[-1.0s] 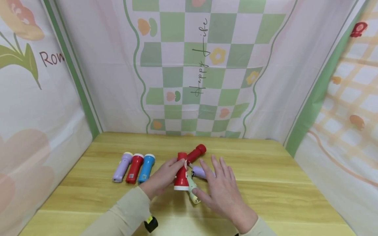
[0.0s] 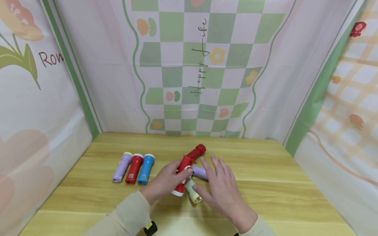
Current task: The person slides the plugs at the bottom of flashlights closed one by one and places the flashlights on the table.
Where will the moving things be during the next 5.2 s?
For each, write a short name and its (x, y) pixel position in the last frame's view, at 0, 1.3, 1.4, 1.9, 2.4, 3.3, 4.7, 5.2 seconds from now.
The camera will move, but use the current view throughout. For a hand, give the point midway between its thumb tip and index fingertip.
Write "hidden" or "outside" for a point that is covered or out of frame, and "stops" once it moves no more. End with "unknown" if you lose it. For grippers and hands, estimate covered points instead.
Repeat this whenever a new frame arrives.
red flashlight with white rim: (182, 176) (190, 182) (190, 182) (190, 181) (190, 181) (190, 182) stops
left hand: (199, 167) (204, 173) (204, 173) (204, 174) stops
right hand: (206, 172) (203, 170) (203, 170) (202, 174) (202, 175) (203, 176) (200, 176) (200, 177)

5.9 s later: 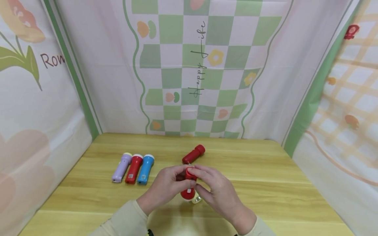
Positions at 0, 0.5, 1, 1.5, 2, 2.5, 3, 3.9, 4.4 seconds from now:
red flashlight with white rim: (189, 184) (189, 184) (189, 182) (191, 178) (189, 177) (185, 173) (179, 170) (171, 165) (168, 165)
left hand: (205, 176) (204, 176) (205, 177) (205, 175) (204, 175) (196, 169) (191, 167) (180, 162) (178, 163)

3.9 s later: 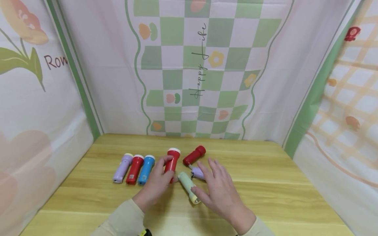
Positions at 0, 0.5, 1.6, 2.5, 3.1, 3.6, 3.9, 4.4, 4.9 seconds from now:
red flashlight with white rim: (171, 165) (169, 165) (167, 169) (162, 169) (161, 169) stops
left hand: (181, 163) (178, 163) (177, 174) (173, 172) (173, 172) (170, 178) stops

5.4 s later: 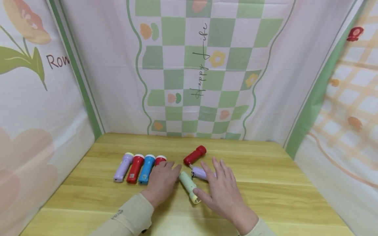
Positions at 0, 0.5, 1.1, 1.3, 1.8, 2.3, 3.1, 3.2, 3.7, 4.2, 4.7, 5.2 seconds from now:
pale green flashlight: (190, 187) (190, 187) (190, 187) (190, 187) (192, 191) (190, 193) (187, 190) (187, 189) (188, 185) (188, 180) (184, 176) (183, 175)
left hand: (186, 170) (198, 178) (204, 184) (204, 185) (200, 188) (198, 189) (195, 187) (195, 187) (195, 180) (195, 174) stops

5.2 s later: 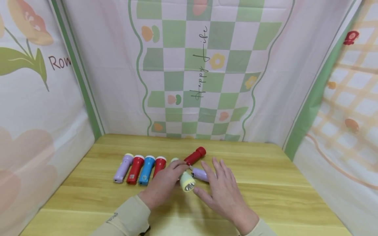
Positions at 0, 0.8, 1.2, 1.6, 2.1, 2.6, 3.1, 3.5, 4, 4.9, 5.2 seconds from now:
pale green flashlight: (183, 175) (181, 174) (179, 174) (177, 175) (177, 177) (177, 178) (180, 180) (184, 181) (188, 180) stops
left hand: (195, 174) (197, 172) (193, 167) (188, 165) (189, 162) (192, 162) (195, 164) (199, 170) (203, 171) stops

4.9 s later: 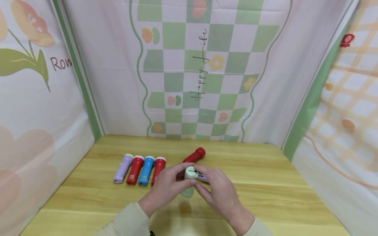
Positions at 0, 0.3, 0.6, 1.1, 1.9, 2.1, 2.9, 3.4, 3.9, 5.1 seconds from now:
right hand: (202, 175) (202, 176) (202, 177) (202, 178) (200, 180) (200, 180) (197, 181) stops

